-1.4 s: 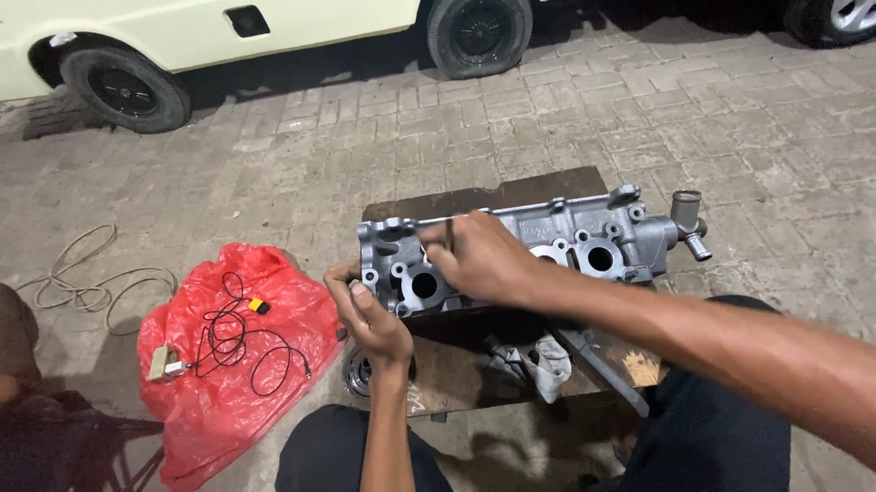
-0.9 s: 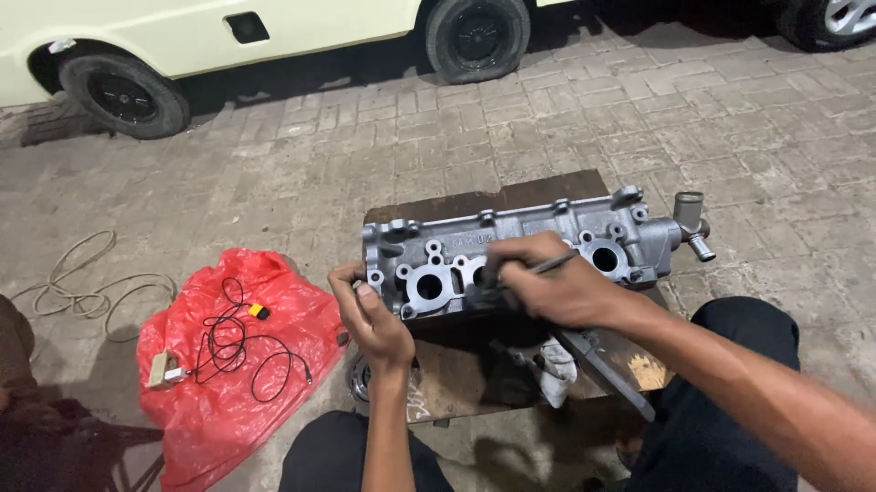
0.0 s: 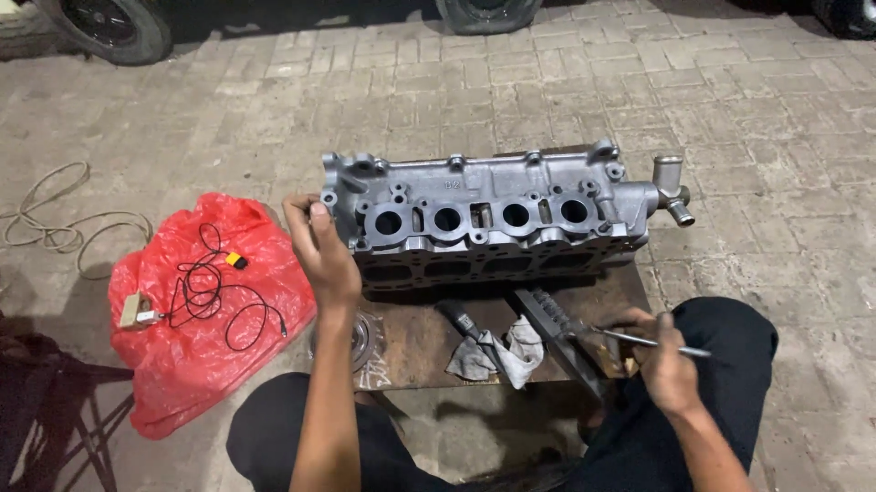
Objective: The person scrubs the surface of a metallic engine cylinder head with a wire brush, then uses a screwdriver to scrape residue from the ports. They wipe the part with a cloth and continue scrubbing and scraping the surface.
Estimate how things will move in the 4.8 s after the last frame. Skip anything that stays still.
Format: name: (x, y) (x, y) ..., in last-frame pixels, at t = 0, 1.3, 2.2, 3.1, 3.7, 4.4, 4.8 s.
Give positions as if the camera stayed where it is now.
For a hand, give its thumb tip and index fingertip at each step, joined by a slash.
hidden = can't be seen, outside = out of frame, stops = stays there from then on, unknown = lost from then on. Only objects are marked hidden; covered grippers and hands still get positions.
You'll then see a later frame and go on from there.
small metal-handled wire brush: (637, 340) (577, 317) (709, 329) (606, 334) (577, 349) (595, 334) (603, 338)
gray-white cloth rag: (498, 355) (525, 318) (658, 318) (574, 319) (542, 324) (538, 316) (524, 317)
left hand: (316, 211)/(325, 206) (430, 303)/(422, 280) (451, 303)/(445, 279) (462, 301)/(439, 265) (525, 341)/(512, 297) (495, 321)/(495, 306) (462, 306)/(456, 313)
right hand: (669, 318)/(618, 323) (553, 289)/(559, 282) (705, 316)/(717, 282) (589, 310)/(579, 297) (534, 338)/(551, 326) (567, 306)/(576, 296) (579, 300)/(572, 306)

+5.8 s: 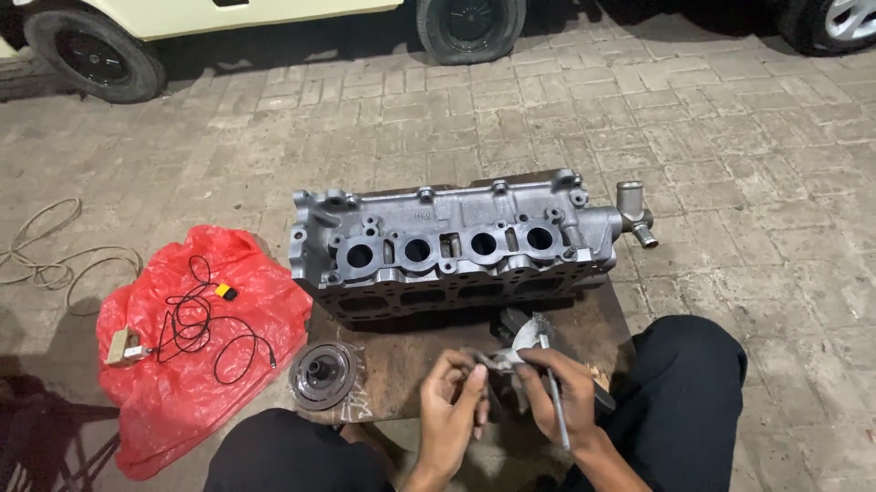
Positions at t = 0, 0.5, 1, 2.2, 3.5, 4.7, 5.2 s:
small metal-handled wire brush: (554, 392) (559, 383) (589, 388) (583, 391) (571, 412) (476, 444) (454, 430)
gray-white cloth rag: (512, 358) (502, 365) (469, 350) (387, 281) (363, 253) (385, 254) (381, 255)
left hand: (481, 372)/(476, 374) (513, 396)/(518, 369) (444, 370)/(413, 327) (362, 283)/(389, 248) (355, 298)/(388, 235) (380, 283)/(401, 246) (385, 279)/(401, 244)
right hand: (518, 370)/(519, 357) (529, 368)/(524, 355) (563, 363)/(549, 347) (553, 375)/(533, 373) (580, 389)/(507, 372) (472, 448)/(468, 438) (482, 451)/(465, 446)

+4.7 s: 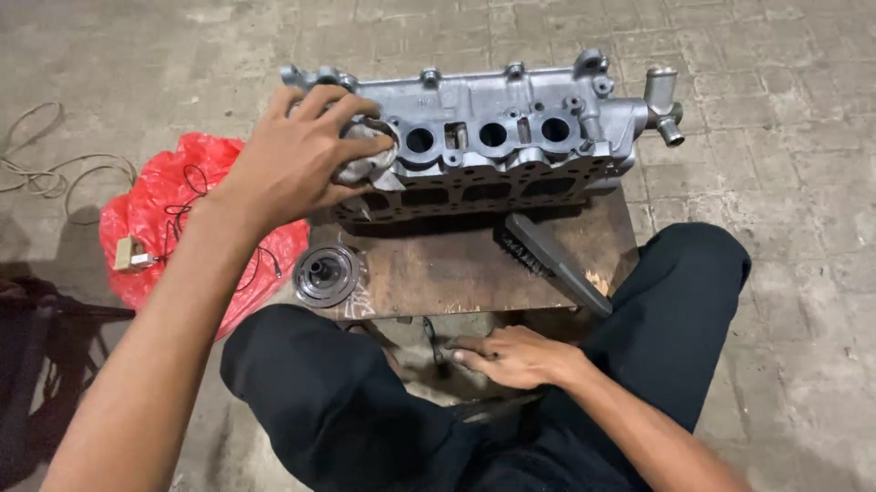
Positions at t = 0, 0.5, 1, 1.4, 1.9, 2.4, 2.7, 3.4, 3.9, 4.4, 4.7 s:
small metal-handled wire brush: (465, 353) (447, 346) (446, 369) (445, 360) (453, 315) (469, 225) (475, 236) (483, 257) (484, 266) (511, 261) (526, 245)
gray-white cloth rag: (364, 150) (361, 153) (366, 173) (360, 171) (360, 155) (368, 145) (360, 135) (365, 142) (371, 156) (255, 126) (295, 157)
black-handled paintbrush: (435, 347) (435, 347) hidden hidden hidden (466, 229) (451, 232) (458, 236) (457, 236) (458, 252) (458, 252)
left hand: (360, 185)/(382, 141) (366, 181)/(382, 140) (367, 187)/(376, 146) (359, 181)/(366, 143) (369, 166)/(374, 140) (374, 168)/(389, 136) (364, 150)/(372, 125) (362, 154)/(377, 128) (358, 169)/(381, 136) (236, 70)/(232, 62) (280, 139)/(265, 104)
right hand: (461, 355)/(459, 347) (474, 364)/(458, 360) (448, 375)/(438, 349) (450, 360)/(442, 352) (430, 357)/(405, 359) (484, 248)/(467, 216) (484, 247)/(479, 218) (468, 250)/(470, 249) (471, 259)/(473, 262) (493, 250)/(487, 244) (516, 232)/(477, 232)

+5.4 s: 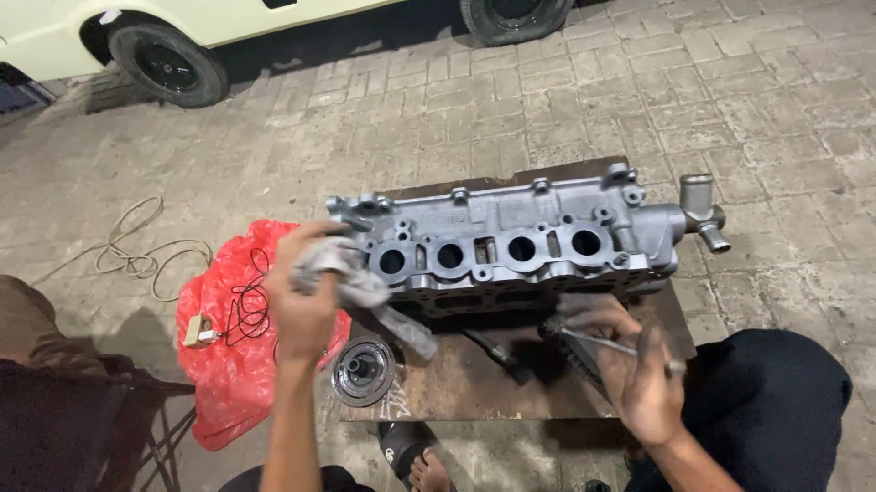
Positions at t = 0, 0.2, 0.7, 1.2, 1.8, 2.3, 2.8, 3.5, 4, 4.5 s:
small metal-handled wire brush: (609, 344) (572, 362) (455, 272) (437, 277) (478, 224) (453, 232) (459, 288) (438, 222) (466, 261) (458, 233)
left hand: (335, 267)/(334, 228) (361, 264)/(363, 246) (354, 258)/(347, 240) (353, 272)/(344, 255) (355, 281)/(346, 260) (355, 281)/(346, 261) (353, 281)/(341, 265) (359, 280)/(345, 266) stops
right hand: (652, 324)/(569, 332) (551, 351)/(554, 310) (432, 265)/(426, 252) (425, 268)/(431, 268) (445, 203)/(437, 209) (442, 230)/(406, 236) (428, 258)/(427, 257) (423, 230)/(415, 253) (428, 232)/(434, 251) (438, 230)/(423, 245)

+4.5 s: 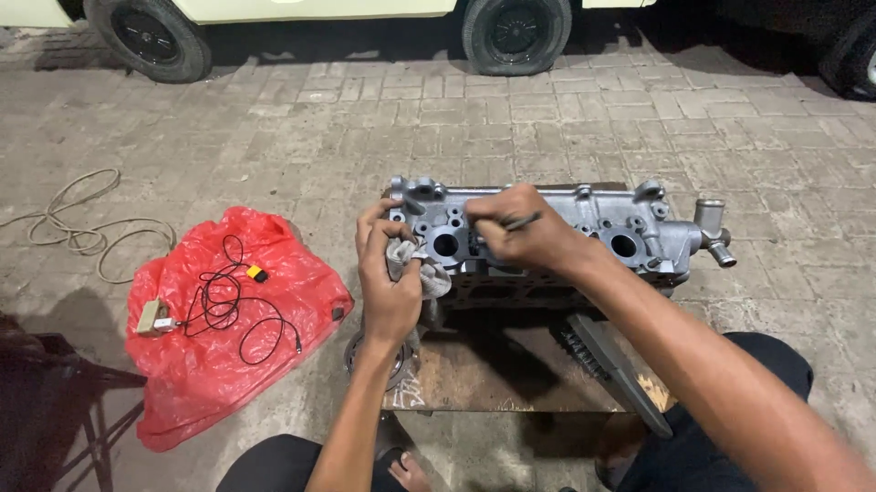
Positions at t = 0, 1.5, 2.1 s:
small metal-handled wire brush: (509, 227) (525, 228) (493, 255)
right hand: (488, 222)/(474, 234) (500, 233)/(498, 242) (473, 242)/(493, 243)

